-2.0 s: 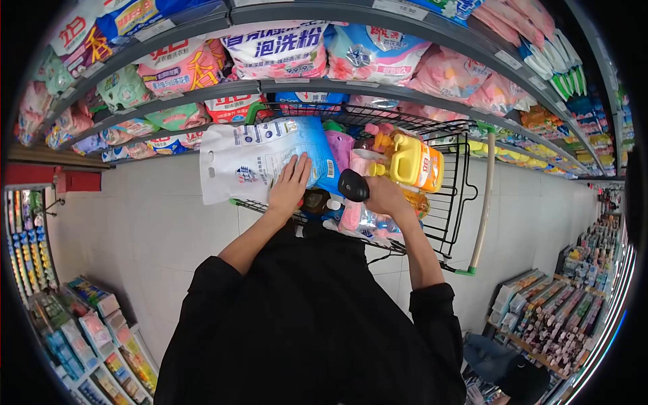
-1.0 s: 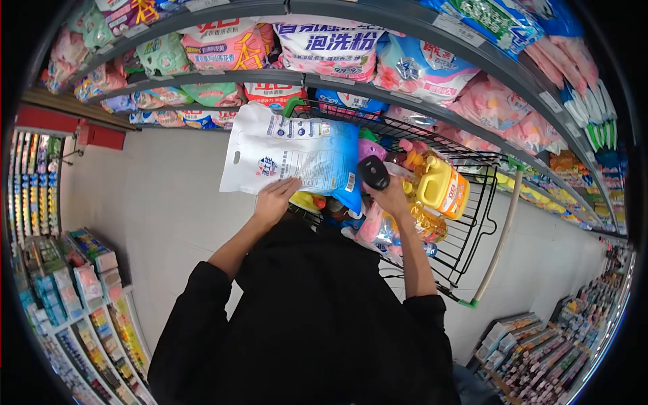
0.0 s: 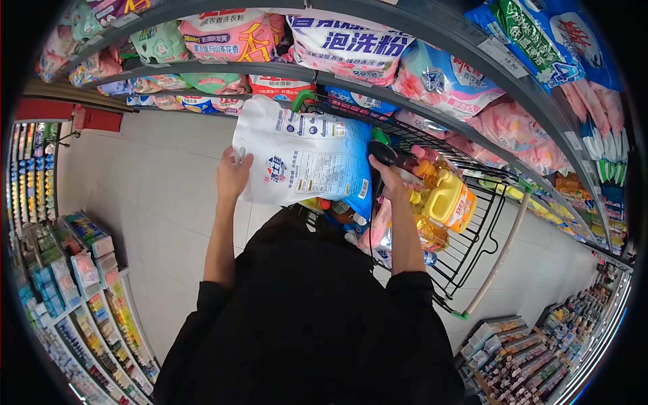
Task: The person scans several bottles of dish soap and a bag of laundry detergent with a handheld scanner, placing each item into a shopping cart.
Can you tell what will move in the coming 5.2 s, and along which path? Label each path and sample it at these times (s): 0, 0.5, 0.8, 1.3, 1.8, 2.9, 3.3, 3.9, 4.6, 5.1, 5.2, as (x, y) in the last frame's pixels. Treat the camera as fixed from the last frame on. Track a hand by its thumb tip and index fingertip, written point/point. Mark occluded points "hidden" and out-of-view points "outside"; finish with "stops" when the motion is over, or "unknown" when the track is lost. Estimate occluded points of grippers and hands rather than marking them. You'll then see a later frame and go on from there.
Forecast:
white and blue laundry detergent bag: (304, 158) (303, 159) (303, 160) (323, 163) (339, 163) (338, 156) (333, 154) stops
black handheld barcode scanner: (382, 155) (383, 157) (383, 160) (398, 169) (415, 177) (447, 254) (446, 248) (429, 238) (418, 213) (505, 277) (503, 279)
left hand: (249, 158)/(232, 148) (258, 150)/(252, 149) (260, 145)/(253, 142) (287, 135)/(293, 132) (296, 143)/(288, 117) (295, 168)/(298, 146) (313, 175)/(316, 154) (309, 174)/(312, 154) stops
right hand: (371, 156)/(373, 151) (373, 156)/(374, 158) (372, 168)/(372, 162) (387, 183)/(387, 180) (402, 184)/(403, 184) (436, 241)/(435, 243) (439, 233)/(438, 234) (412, 242)/(412, 243) (405, 223)/(407, 222) (497, 277)/(497, 284) (496, 278)/(498, 285)

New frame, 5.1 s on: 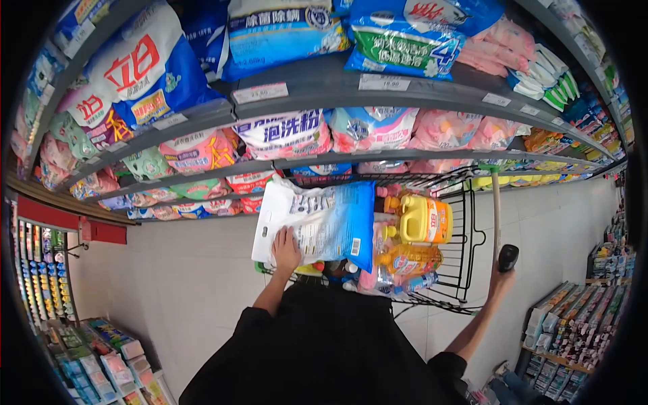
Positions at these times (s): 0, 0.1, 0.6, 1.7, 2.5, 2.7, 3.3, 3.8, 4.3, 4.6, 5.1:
white and blue laundry detergent bag: (317, 223) (315, 222) (341, 288) stops
black handheld barcode scanner: (507, 257) (507, 260) (508, 255) (508, 263) (517, 262) stops
black wire shopping cart: (381, 239) (380, 237) (380, 236) (380, 238) (388, 257) (390, 261) (397, 269) (401, 268) stops
left hand: (294, 241)/(291, 227) (294, 240)/(290, 227) (270, 253)/(256, 253) (267, 268)/(265, 265) (291, 313)/(287, 311) (303, 325)/(288, 324) (354, 335)/(351, 332) (354, 335)/(353, 333) (352, 334)/(352, 334) (353, 332)/(345, 330) (352, 332)/(346, 329)
right hand: (499, 261)/(504, 267) (499, 262)/(505, 268) (504, 258)/(507, 263) (503, 269)/(509, 266) (507, 266)/(517, 263) (509, 267)/(518, 263) (511, 264)/(518, 260) (512, 270)/(519, 266) stops

